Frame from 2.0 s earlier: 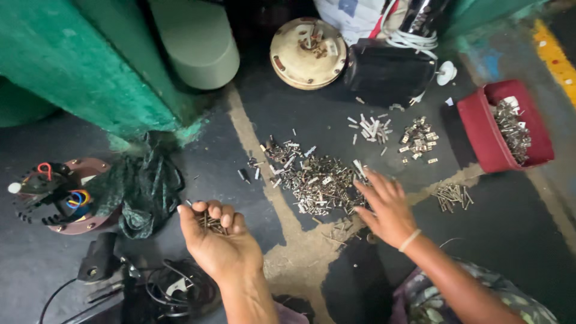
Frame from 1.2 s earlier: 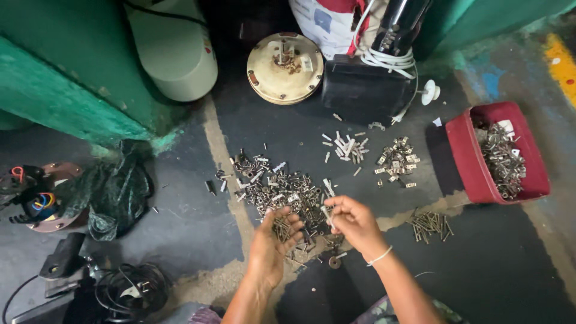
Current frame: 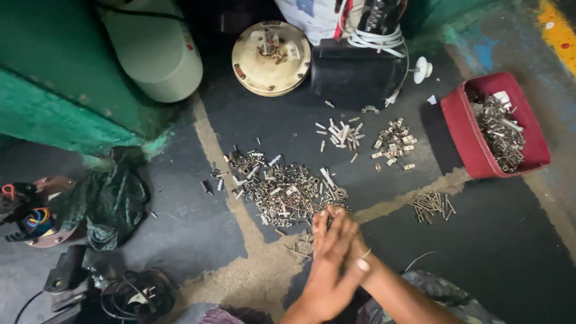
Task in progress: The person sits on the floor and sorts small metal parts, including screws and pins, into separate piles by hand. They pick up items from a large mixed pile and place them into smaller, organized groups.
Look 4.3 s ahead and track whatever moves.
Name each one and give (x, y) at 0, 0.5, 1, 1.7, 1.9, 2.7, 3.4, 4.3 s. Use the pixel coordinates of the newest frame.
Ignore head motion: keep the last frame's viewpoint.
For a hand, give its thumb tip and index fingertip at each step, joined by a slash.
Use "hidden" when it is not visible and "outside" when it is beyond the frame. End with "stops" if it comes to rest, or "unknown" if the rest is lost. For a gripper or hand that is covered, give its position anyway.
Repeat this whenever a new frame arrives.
pile of mixed metal parts: (284, 192) (284, 192) (284, 192) (284, 192) (283, 194) (257, 188) stops
left hand: (363, 263)/(353, 225) (336, 233)/(326, 207) (220, 197)/(215, 181) (180, 207)/(182, 191) (180, 207)/(181, 191) (184, 204)/(187, 190) (194, 198)/(198, 186) (325, 231)/(322, 213)
right hand: (328, 211)/(323, 218) (383, 181)/(384, 178) (431, 201)/(437, 194) (316, 230)/(342, 198) (299, 211)/(323, 186) (371, 225)/(386, 190) (316, 238)/(302, 224) (356, 194)/(359, 183)

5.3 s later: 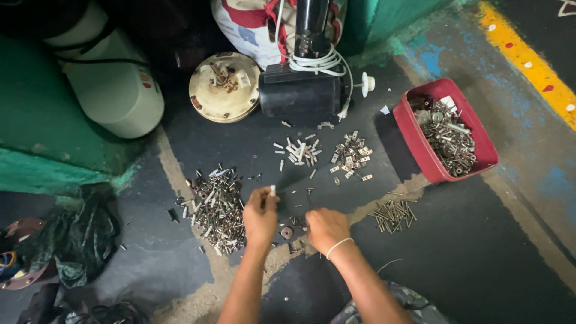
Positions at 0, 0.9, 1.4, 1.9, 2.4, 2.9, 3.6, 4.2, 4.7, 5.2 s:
left hand: (272, 196)/(271, 190) (309, 187)/(301, 176) (306, 195)/(305, 191) (292, 215)/(295, 207) (285, 215)/(287, 211) (295, 225)/(293, 225) (300, 224)/(292, 221) (281, 209)/(284, 206) (313, 232)/(307, 227) (312, 231)/(311, 223)
right hand: (313, 226)/(312, 226) (347, 178)/(347, 182) (334, 185)/(333, 182) (323, 223)/(329, 218) (320, 221)/(326, 214) (325, 204)/(330, 201) (324, 218)/(330, 212) (319, 223)/(328, 219) (322, 202)/(331, 196) (324, 200)/(327, 196)

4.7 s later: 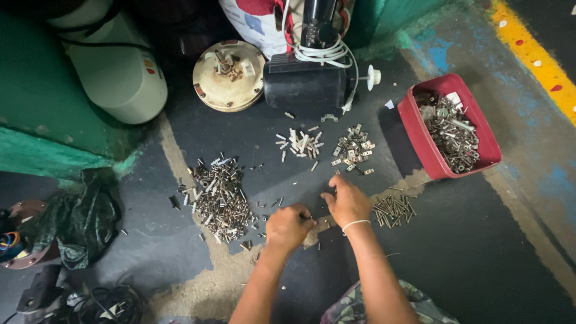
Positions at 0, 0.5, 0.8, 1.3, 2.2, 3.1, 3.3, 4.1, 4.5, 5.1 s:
left hand: (314, 224)/(307, 219) (313, 222)/(312, 214) (289, 200)/(292, 202) (307, 224)/(305, 223) (300, 212)/(303, 213) (250, 215)/(262, 221) (246, 215)/(258, 218) (250, 215)/(263, 217) (253, 219)/(269, 213) (252, 217)/(267, 212)
right hand: (324, 194)/(333, 189) (326, 192)/(329, 188) (320, 210)/(325, 208) (330, 226)/(334, 220) (316, 197)/(316, 195) (285, 208)/(283, 204) (300, 203)/(300, 200) (301, 213)/(305, 206) (296, 206)/(297, 197) (300, 206)/(300, 198)

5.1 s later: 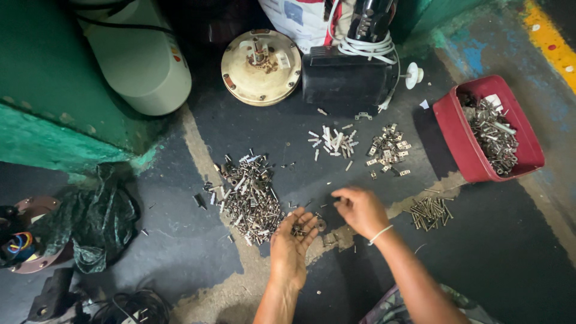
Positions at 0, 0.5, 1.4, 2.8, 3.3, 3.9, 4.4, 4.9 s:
large metal washer: (321, 225) (321, 225) (321, 225) (321, 225) (311, 227) (298, 230) (295, 229) (293, 225)
right hand: (337, 204)/(335, 196) (317, 224)/(314, 218) (339, 217)/(343, 207) (325, 230)/(324, 221) (332, 213)/(337, 204) (341, 238)/(340, 223) (335, 232)/(335, 231) (323, 240)/(319, 228)

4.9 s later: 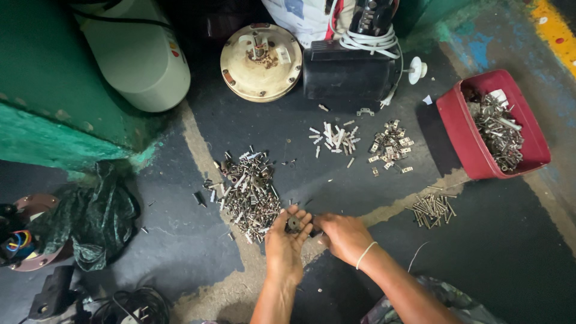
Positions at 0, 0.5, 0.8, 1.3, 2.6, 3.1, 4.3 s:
large metal washer: (293, 223) (288, 221) (291, 225) (274, 218) (294, 223) (273, 232) (281, 223)
handful of small dark screws: (292, 229) (286, 227) (291, 230) (273, 224) (291, 229) (275, 237) (278, 228)
left hand: (282, 213)/(297, 209) (276, 211)/(289, 207) (282, 213)/(293, 209) (259, 207)/(274, 203) (280, 211)/(294, 209) (259, 208)/(269, 224) (263, 210)/(280, 210)
right hand: (324, 238)/(320, 227) (320, 236)/(318, 233) (320, 230)/(324, 227) (315, 217)/(312, 204) (317, 219)/(317, 212) (313, 231)/(319, 221) (305, 229)/(309, 221)

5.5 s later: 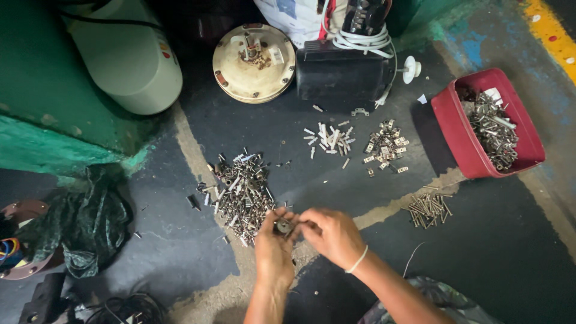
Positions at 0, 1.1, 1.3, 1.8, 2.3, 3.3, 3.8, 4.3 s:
pile of mixed metal parts: (242, 196) (244, 183) stops
large metal washer: (283, 227) (245, 220) (246, 220) (248, 225) (252, 226) (255, 226) stops
handful of small dark screws: (280, 231) (244, 225) (244, 225) (251, 231) (255, 232) (258, 232) stops
small metal bracket: hidden hidden (307, 185) (320, 191) (315, 199) (381, 164) stops
small white wall plug: hidden hidden hidden hidden hidden (323, 202) (327, 204) (338, 173)
left hand: (267, 213)/(283, 212) (224, 209)/(239, 205) (226, 209)/(241, 205) (234, 210)/(247, 211) (239, 209)/(252, 214) (242, 209)/(254, 214) stops
right hand: (302, 227)/(306, 219) (283, 251)/(279, 219) (317, 217)/(308, 206) (323, 195)/(320, 183) (318, 204)/(314, 196) (373, 164)/(382, 154) (327, 211)/(330, 208) (343, 177)/(342, 173)

